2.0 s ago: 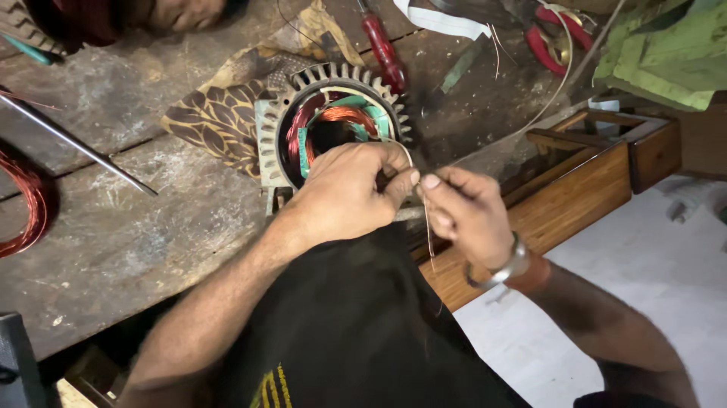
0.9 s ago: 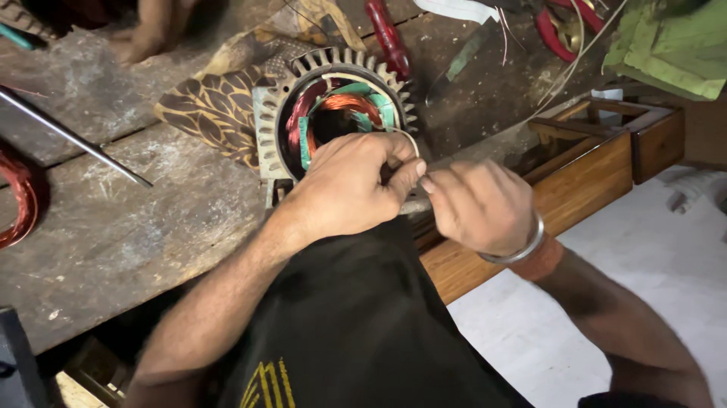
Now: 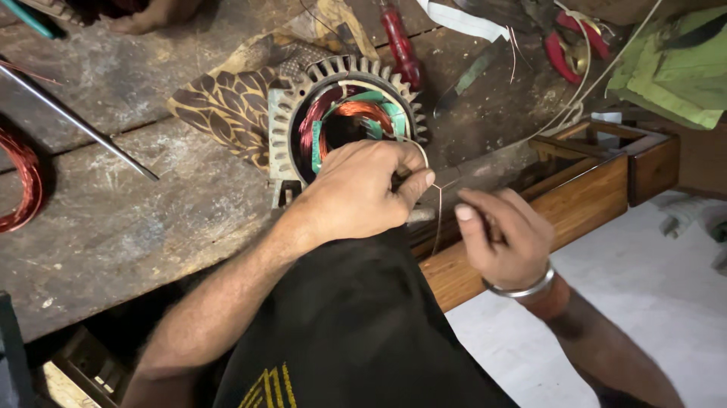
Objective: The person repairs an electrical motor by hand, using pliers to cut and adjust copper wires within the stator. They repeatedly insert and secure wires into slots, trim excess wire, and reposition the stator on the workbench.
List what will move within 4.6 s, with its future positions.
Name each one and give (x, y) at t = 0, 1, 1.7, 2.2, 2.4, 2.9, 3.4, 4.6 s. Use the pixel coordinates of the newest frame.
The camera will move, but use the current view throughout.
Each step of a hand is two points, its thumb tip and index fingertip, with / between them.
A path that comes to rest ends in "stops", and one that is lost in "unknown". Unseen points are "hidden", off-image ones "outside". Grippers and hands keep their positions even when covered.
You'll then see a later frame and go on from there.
thin copper lead wire with white sleeve: (437, 187) (446, 192) (451, 192) (444, 188) (443, 189) (445, 188) (446, 191) (439, 184)
right hand: (455, 201)/(466, 187) (460, 200)/(449, 204) (480, 197)/(474, 187) (453, 204)/(455, 195) (457, 196)/(476, 181) (471, 201)/(482, 191) (451, 206)/(454, 205) (471, 186)/(454, 189)

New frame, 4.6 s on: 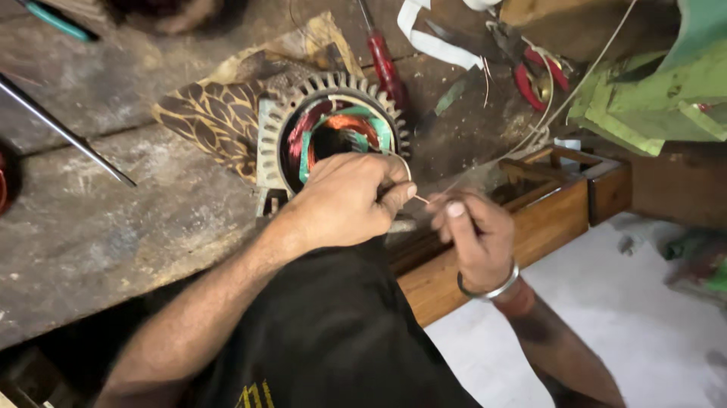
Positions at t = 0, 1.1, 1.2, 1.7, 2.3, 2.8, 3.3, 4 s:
thin copper lead wire with white sleeve: (423, 199) (416, 199) (414, 203) (420, 204) (418, 207) (417, 206) (413, 205) (404, 205)
left hand: (410, 193)/(403, 189) (405, 198)/(394, 198) (404, 196)/(393, 197) (406, 200)/(394, 201) (402, 203)/(395, 199) (406, 204)/(398, 201) (406, 200)/(402, 195) (399, 197)/(383, 199)
right hand: (452, 203)/(436, 205) (429, 207)/(434, 193) (425, 206)/(430, 195) (443, 218)/(445, 209) (428, 224)/(424, 214) (429, 217)/(434, 197) (421, 221)/(417, 211) (421, 202)/(409, 207)

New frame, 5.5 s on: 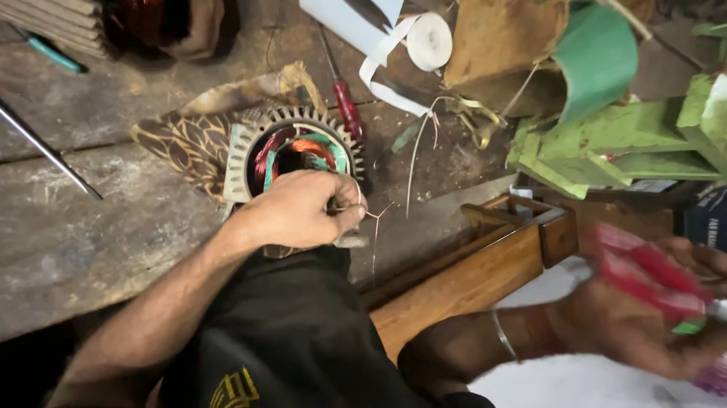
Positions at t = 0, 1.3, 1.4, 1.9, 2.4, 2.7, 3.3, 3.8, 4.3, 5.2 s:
red-handled pliers: (642, 272) (379, 307) (372, 297) (373, 286) (369, 268) (366, 262) (363, 260) (359, 266) (368, 252) (393, 287)
thin copper lead wire with white sleeve: (374, 215) (365, 215) (364, 215) (365, 216) (357, 213) (357, 213) (354, 213) (356, 209) (357, 206) (362, 215)
left hand: (357, 215)/(355, 212) (357, 216)/(341, 215) (356, 216)/(340, 216) (357, 217)/(340, 215) (357, 220)/(347, 214) (355, 220)/(346, 215) (350, 217)/(345, 212) (353, 220)/(348, 210) (356, 217)/(348, 209) (357, 221)/(350, 215)
right hand: (719, 303)/outside (377, 362)/(365, 342) (376, 360)/(362, 334) (385, 362)/(357, 316) (369, 339)/(350, 296) (361, 336)/(342, 295) (361, 333)/(342, 297) (345, 306)/(339, 304) (366, 283)/(366, 279) (409, 343)/(387, 300)

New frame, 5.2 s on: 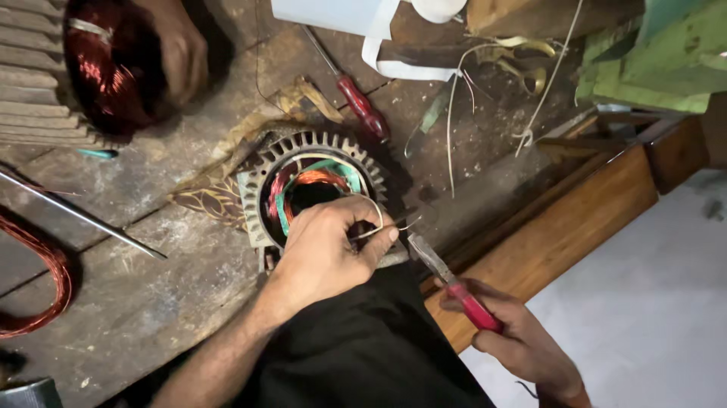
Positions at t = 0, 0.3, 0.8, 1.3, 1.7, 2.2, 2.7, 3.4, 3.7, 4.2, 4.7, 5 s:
red-handled pliers: (454, 288) (480, 269) (410, 160) (410, 160) (410, 160) (410, 160) (410, 160) (428, 186) (501, 304) (470, 265) (471, 273) (457, 297)
left hand: (394, 237)/(385, 230) (393, 240)/(385, 235) (392, 236)/(384, 231) (391, 236)/(386, 226) (394, 238)/(386, 228) (395, 238)/(385, 229) (370, 231)/(374, 222) (382, 237)/(368, 220) (384, 239)/(371, 220) (384, 242)/(369, 222) stops
right hand: (486, 339)/(453, 296) (508, 315)/(489, 293) (462, 210)/(457, 196) (413, 240)/(416, 230) (422, 242)/(414, 232) (435, 223)/(440, 210) (481, 135)/(482, 138) (433, 215)/(430, 206) (513, 318)/(503, 295) (502, 283)/(487, 262) (489, 289)/(489, 274) (485, 333)/(465, 327)

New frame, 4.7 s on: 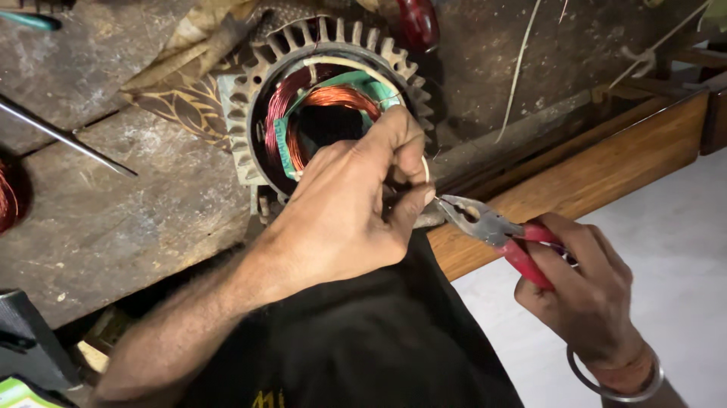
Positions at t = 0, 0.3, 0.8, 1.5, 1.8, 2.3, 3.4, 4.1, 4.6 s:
red-handled pliers: (509, 236) (484, 257) (496, 246) (473, 259) (475, 258) (484, 247) (472, 259) (497, 80) hidden
thin copper lead wire with white sleeve: (433, 193) (430, 190) (429, 194) (428, 192) (430, 192) (429, 195) (427, 195) (425, 173) (418, 171)
left hand: (418, 196)/(410, 165) (411, 196)/(408, 163) (416, 196)/(406, 163) (414, 193)/(405, 167) (412, 194)/(406, 165) (417, 193)/(408, 171) (411, 196)/(402, 173) (440, 192)/(425, 155) (300, 203)/(260, 197)
right hand: (523, 253)/(530, 239) (505, 297)/(485, 290) (510, 265)/(516, 245) (487, 307)/(477, 304) (489, 312)/(459, 280) (498, 268)/(501, 250) (495, 330)/(486, 314) (492, 126)/(502, 105) outside

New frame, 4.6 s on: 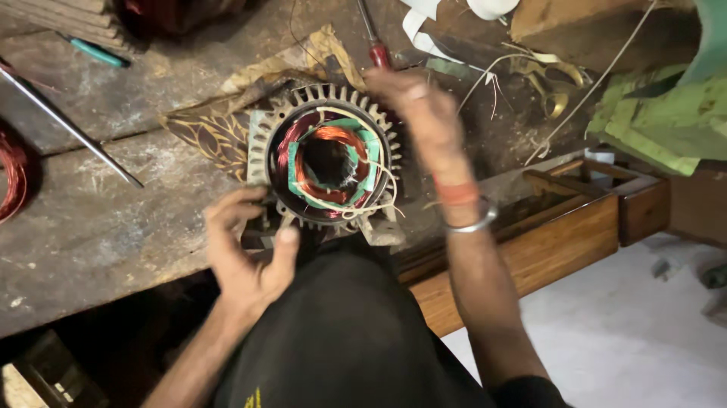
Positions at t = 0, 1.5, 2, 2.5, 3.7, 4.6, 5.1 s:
finned motor stator with copper windings: (326, 159) (318, 177) (317, 179) (310, 178) (319, 178) stops
thin copper lead wire with white sleeve: (384, 204) (384, 204) (321, 258) (325, 263) (349, 244) stops
left hand: (288, 219)/(255, 210) (300, 262)/(317, 219) (308, 268)/(318, 247) (308, 281)/(328, 256) (334, 277)/(331, 247) (337, 264)/(327, 250) (336, 262)/(324, 255)
right hand: (411, 92)/(382, 82) (336, 265)/(346, 213) (329, 261)/(340, 246) (343, 261)/(344, 245) (362, 251)/(360, 244) (358, 249)/(361, 241) (354, 257)/(361, 246)

